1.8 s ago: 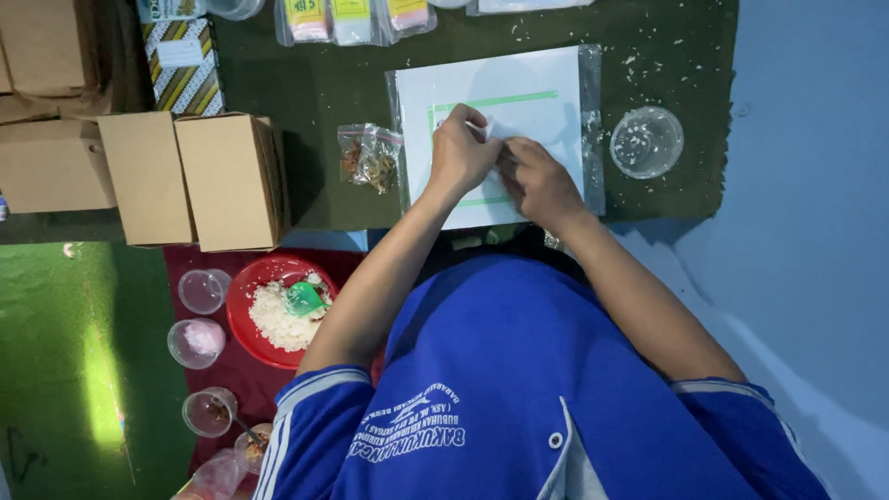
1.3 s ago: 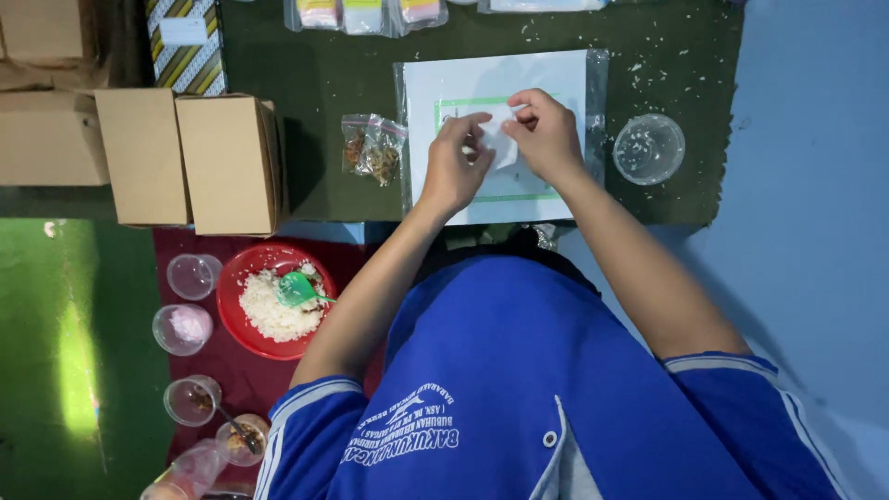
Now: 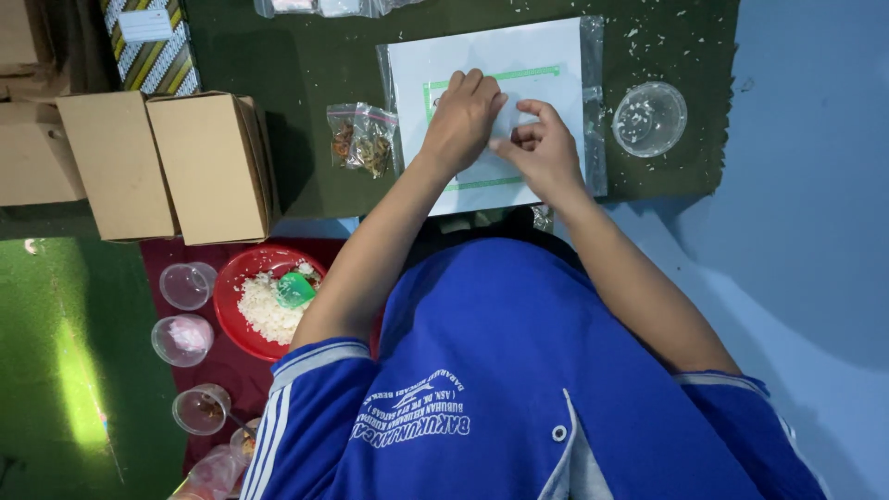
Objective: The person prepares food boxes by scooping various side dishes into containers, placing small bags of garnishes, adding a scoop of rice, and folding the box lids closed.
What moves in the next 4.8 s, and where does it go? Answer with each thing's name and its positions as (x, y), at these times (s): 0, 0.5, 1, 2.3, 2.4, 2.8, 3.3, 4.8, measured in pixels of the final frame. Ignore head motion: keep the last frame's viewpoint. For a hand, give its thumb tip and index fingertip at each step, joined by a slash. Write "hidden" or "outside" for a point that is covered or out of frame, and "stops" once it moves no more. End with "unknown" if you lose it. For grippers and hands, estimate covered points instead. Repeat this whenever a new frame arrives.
white paper-wrapped rice portion: (500, 129) (501, 132) (508, 127) (503, 130) (502, 131) (489, 129) (478, 133) (475, 96)
left hand: (501, 96)/(491, 103) (496, 131)/(495, 120) (491, 135)/(493, 114) (488, 137)/(490, 111) (488, 137)/(493, 108) (487, 143)/(491, 121) (478, 97)/(480, 106) (461, 77)/(459, 63)
right hand: (493, 144)/(516, 109) (502, 142)/(522, 129) (546, 87)/(548, 71) (536, 133)/(547, 107) (531, 128)/(544, 103) (489, 120)/(492, 105) (484, 147)/(492, 110) (478, 94)/(478, 85)

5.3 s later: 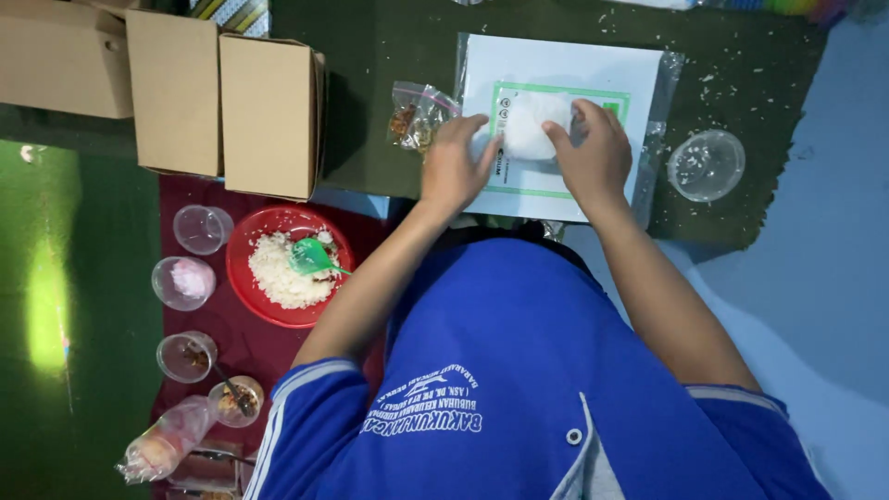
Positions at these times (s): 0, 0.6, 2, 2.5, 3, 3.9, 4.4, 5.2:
small clear bags of garnish: (420, 118) (420, 118) hidden hidden hidden (412, 120) (448, 152) (484, 155)
brown cardboard food box: hidden hidden hidden outside outside (288, 65) (374, 98) (394, 112)
stack of brown cardboard boxes: (269, 118) (269, 118) (269, 118) (269, 118) (269, 118) (269, 118) (269, 118) (232, 111)
stack of brown cardboard boxes: (175, 93) (175, 93) (175, 93) (175, 93) (175, 93) (175, 93) (175, 93) (145, 103)
left hand: (499, 142)/(488, 120) (279, 166)/(250, 151) outside outside unknown
right hand: (546, 128)/(574, 105) (395, 187)/(385, 154) (290, 104)/(291, 41) (300, 107)/(294, 45) (301, 111)/(297, 47) (432, 109)/(423, 71) (459, 143)/(464, 141) (501, 150)/(503, 151)

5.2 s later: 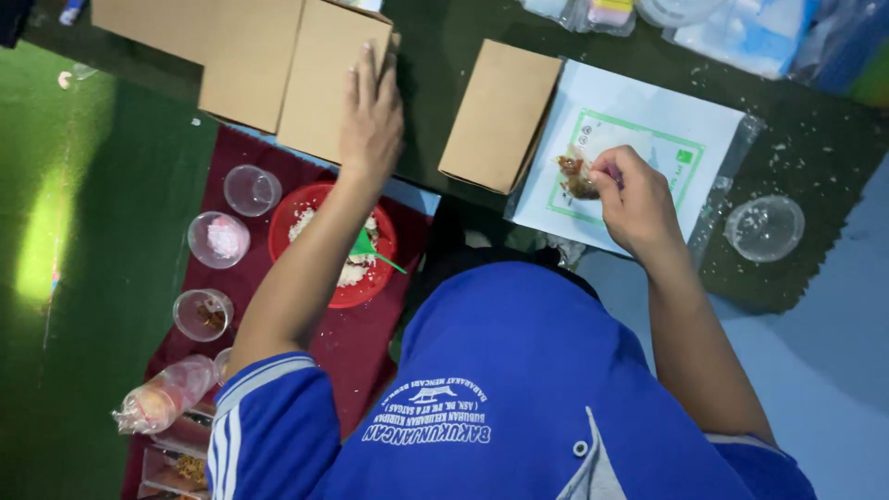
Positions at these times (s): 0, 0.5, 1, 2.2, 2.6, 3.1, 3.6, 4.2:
small clear bags of garnish: (576, 175) (547, 204) (531, 204) (499, 98) (497, 107) (518, 99) (520, 93) (512, 88)
brown cardboard food box: (499, 117) (505, 109) (486, 107) (461, 106) stops
left hand: (396, 108)/(398, 60) (522, 170)/(490, 110) (406, 110)/(426, 91) (404, 169)/(386, 163) (467, 113)/(480, 89) (491, 81)/(496, 81) (501, 70)/(507, 57) (513, 128)/(523, 110)
right hand: (597, 174)/(597, 175) (551, 199)/(538, 167) (537, 207)/(531, 160) (519, 81)/(521, 65) (529, 102)/(516, 71) (541, 108)/(535, 75) (529, 141)/(532, 120) (568, 180)/(610, 125)

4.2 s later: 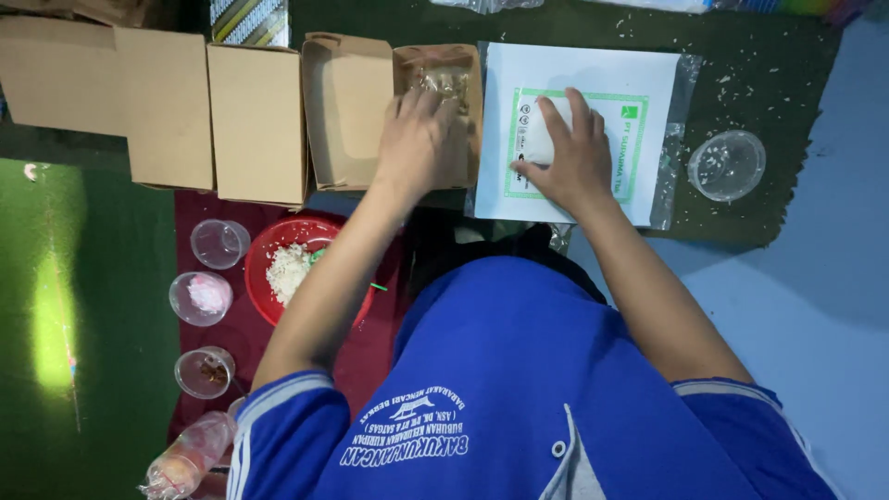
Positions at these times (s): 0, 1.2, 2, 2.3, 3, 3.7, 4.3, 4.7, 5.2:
white paper-wrapped rice portion: (553, 135) (436, 131) (430, 144) (430, 144) hidden hidden hidden hidden hidden
brown cardboard food box: (394, 115) (394, 115) (394, 115) (395, 116) (431, 112) (431, 112) (435, 115) (434, 116) (436, 122)
left hand: (447, 127)/(453, 106) (424, 135)/(403, 121) (338, 194)/(308, 171) (341, 195)/(314, 176) (450, 200)/(458, 190) (460, 186)/(467, 173) (479, 191)/(455, 141) (484, 186)/(441, 135) (467, 67)/(458, 41)
right hand: (516, 164)/(542, 100) (483, 149)/(488, 102) (460, 195)/(453, 155) (459, 199)/(453, 155) (469, 186)/(473, 144) (476, 187)/(471, 163) (469, 107)/(466, 56) (461, 99)/(460, 52) (488, 95)/(474, 53)

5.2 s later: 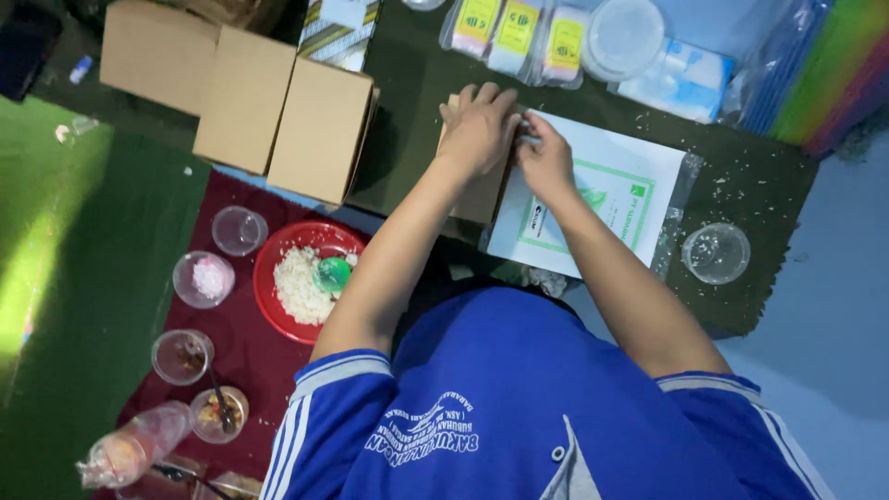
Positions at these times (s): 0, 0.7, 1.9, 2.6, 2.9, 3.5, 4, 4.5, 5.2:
brown cardboard food box: (475, 160) (470, 165) (481, 158) (268, 98) (252, 103) (259, 108) stops
plastic pack of white wrapping papers with green print: (590, 197) (590, 197) (590, 197) (590, 197) (590, 197) (583, 195) (592, 195) (574, 189) (552, 192)
clear plastic cup with rice grains: (715, 253) (715, 253) (715, 253) (715, 253) (715, 253) (715, 253) (759, 243) (752, 246) (752, 246)
left hand: (518, 117)/(514, 96) (521, 124)/(508, 104) (489, 228)/(452, 169) (285, 180)/(226, 116) (287, 177)/(234, 120) (512, 195)/(502, 167) (539, 193)/(536, 182) (522, 188)/(508, 172) (499, 184)/(500, 173)
right hand: (526, 147)/(521, 110) (525, 136)/(519, 119) (496, 157)/(522, 109) (319, 90)/(312, 37) (350, 129)/(345, 75) (637, 246)/(646, 233) (729, 253)/(738, 249) (632, 225)/(676, 204) (548, 211)/(571, 165)

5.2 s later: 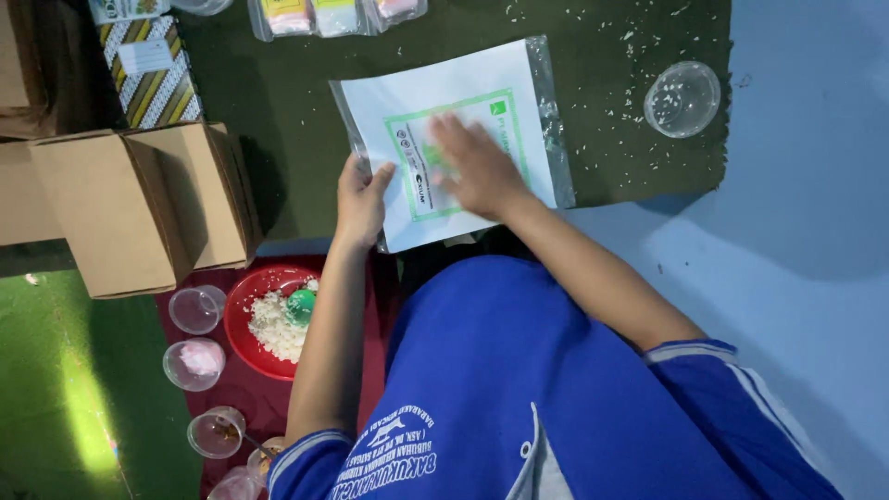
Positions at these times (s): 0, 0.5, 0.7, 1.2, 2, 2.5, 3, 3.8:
plastic pack of white wrapping papers with green print: (451, 143) (470, 144) (469, 145) (465, 138) stops
left hand: (388, 165)/(385, 152) (409, 173)/(399, 150) (406, 168)/(397, 151) (403, 166)/(366, 137) (455, 186)/(417, 134) (445, 249)/(447, 172) (427, 233)/(445, 178) (424, 183)/(418, 180)
right hand: (455, 165)/(452, 108) (436, 157)/(427, 110) (511, 101)/(548, 48) (501, 153)/(529, 91) (507, 176)/(538, 117) (513, 228)/(520, 148) (539, 212)/(523, 160) (540, 157)/(544, 142)

